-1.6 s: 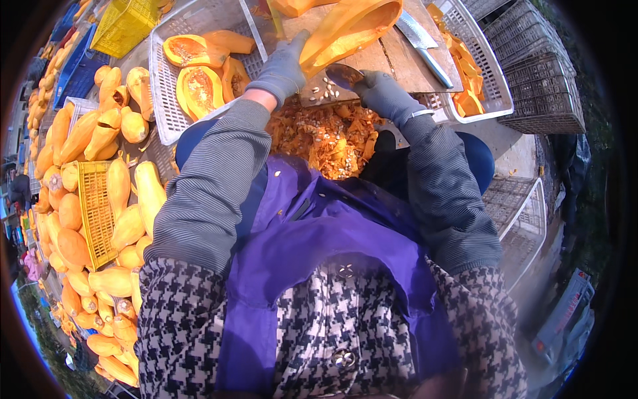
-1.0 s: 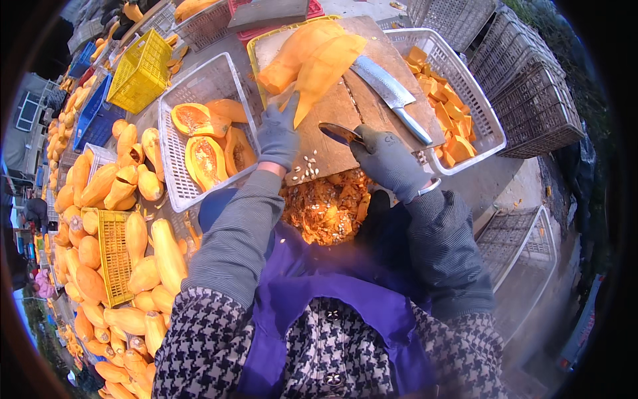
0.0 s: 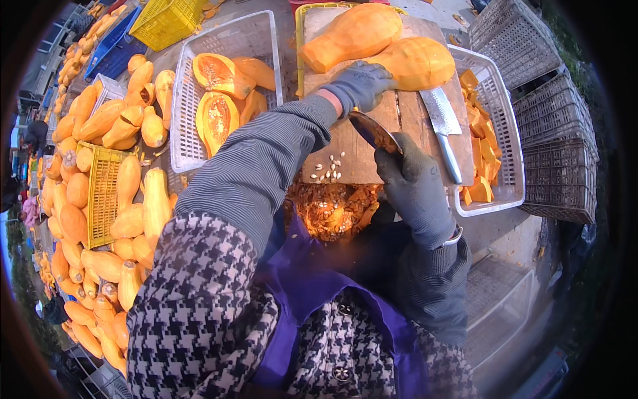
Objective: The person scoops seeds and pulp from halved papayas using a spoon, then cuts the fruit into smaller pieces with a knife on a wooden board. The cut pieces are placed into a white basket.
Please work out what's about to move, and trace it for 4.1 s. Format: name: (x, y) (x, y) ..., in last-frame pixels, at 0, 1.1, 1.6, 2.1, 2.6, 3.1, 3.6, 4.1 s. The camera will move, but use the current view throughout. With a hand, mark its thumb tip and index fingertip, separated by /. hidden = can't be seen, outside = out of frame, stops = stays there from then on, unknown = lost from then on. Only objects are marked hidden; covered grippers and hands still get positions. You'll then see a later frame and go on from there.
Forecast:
round metal scoop: (375, 134) (354, 128) (351, 125) (349, 124) (392, 113) (375, 110) (390, 112) (372, 121)
long orange squash half with a dark-spotted end: (217, 122) (227, 128) (224, 96) (335, 135) (346, 137) (354, 146) (358, 143) (352, 128)
left hand: (372, 89)/(388, 79) (225, 137)/(227, 141) (223, 107)/(226, 107) (319, 145)/(312, 137) (325, 173)/(306, 132) (329, 181)/(311, 131) (335, 177)/(322, 140) (327, 161)/(309, 113)
right hand: (382, 156)/(385, 151) (356, 142)/(356, 132) (354, 142)/(356, 131) (357, 141)/(359, 131) (389, 132)/(391, 129) (392, 128)/(391, 120) (391, 134)/(394, 129) (388, 139)/(386, 130)

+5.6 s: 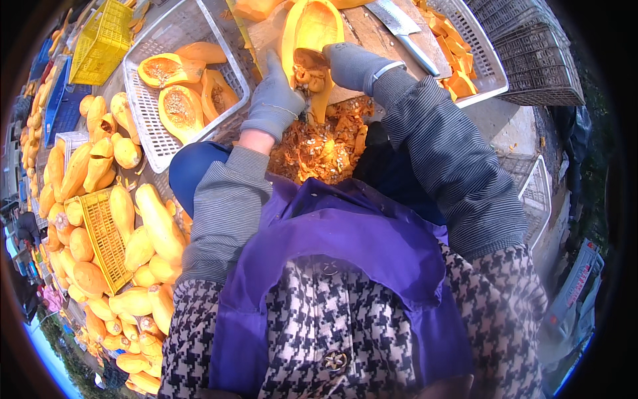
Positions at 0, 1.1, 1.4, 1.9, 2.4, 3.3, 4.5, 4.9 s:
round metal scoop: (312, 58) (317, 68) (317, 67) (310, 73) (329, 27) (322, 37) (313, 60) (317, 127)
long orange squash half with a dark-spotted end: (312, 52) (323, 55) (319, 62) (307, 66) (282, 33) (299, 23) (286, 54) (295, 57)
left hand: (295, 91)/(267, 50) (302, 85)/(289, 49) (316, 40)/(308, 36) (286, 34)/(281, 24) (272, 22)/(253, 18) (288, 18)/(273, 12) (265, 32)/(244, 27) (255, 34)/(236, 42)
right hand: (335, 68)/(328, 62) (345, 79)/(334, 70) (345, 77)/(332, 68) (341, 84)/(329, 70) (342, 46)/(347, 41) (337, 54)/(337, 45) (331, 83)/(332, 72) (337, 134)/(332, 125)

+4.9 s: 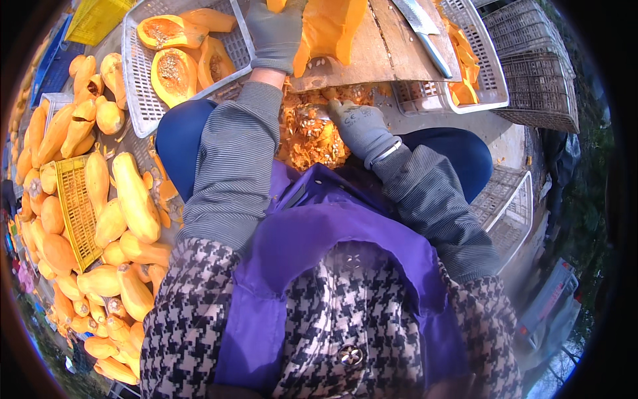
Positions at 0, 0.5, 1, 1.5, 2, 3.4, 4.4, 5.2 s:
round metal scoop: (321, 108) (333, 34) (329, 44) (391, 52) (421, 24) (307, 74) (322, 78) (351, 47)
long orange squash half with a dark-spotted end: (325, 26) (305, 26) (319, 28) (339, 30) (389, 19) stops
orange squash half with a solid neck: (214, 63) (214, 63) (214, 63) (214, 63) (214, 63) (214, 63) (212, 66) (278, 88)
left hand: outside/(259, 3) (282, 11)/(272, 8) (296, 9)/(279, 12) (295, 6)/(290, 4) (192, 67)/(193, 59) (136, 99)/(138, 95) (196, 84)/(197, 80) (234, 62)/(269, 37)
right hand: (341, 118)/(337, 108) (350, 57)/(351, 48) (361, 52)/(342, 37) (411, 66)/(404, 50) (422, 48)/(418, 37) (336, 80)/(325, 64) (349, 68)/(331, 55) (351, 68)/(343, 60)

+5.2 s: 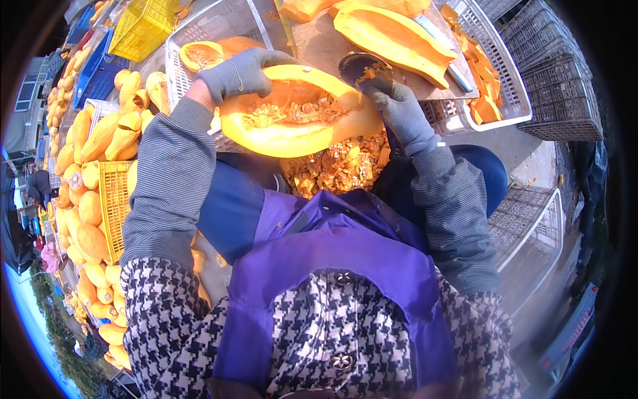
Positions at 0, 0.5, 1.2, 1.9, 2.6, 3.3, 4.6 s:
round metal scoop: (364, 72) (349, 94) (364, 64) (350, 55) (351, 76) (353, 85) (356, 39)
orange squash half with a solid neck: (299, 112) (325, 74) (315, 105) (323, 108) (332, 110) (332, 108) (320, 73)
left hand: (263, 89)/(293, 66) (321, 91)/(286, 72) (308, 160)/(284, 120) (323, 163)/(294, 119) (324, 164)/(296, 120) (321, 164)/(300, 118) (308, 135)/(286, 90)
right hand: (365, 92)/(360, 85) (362, 104)/(361, 98) (367, 91)/(369, 78) (365, 77)/(369, 62) (375, 82)/(365, 67) (372, 112)/(371, 108) (369, 45)/(368, 45)

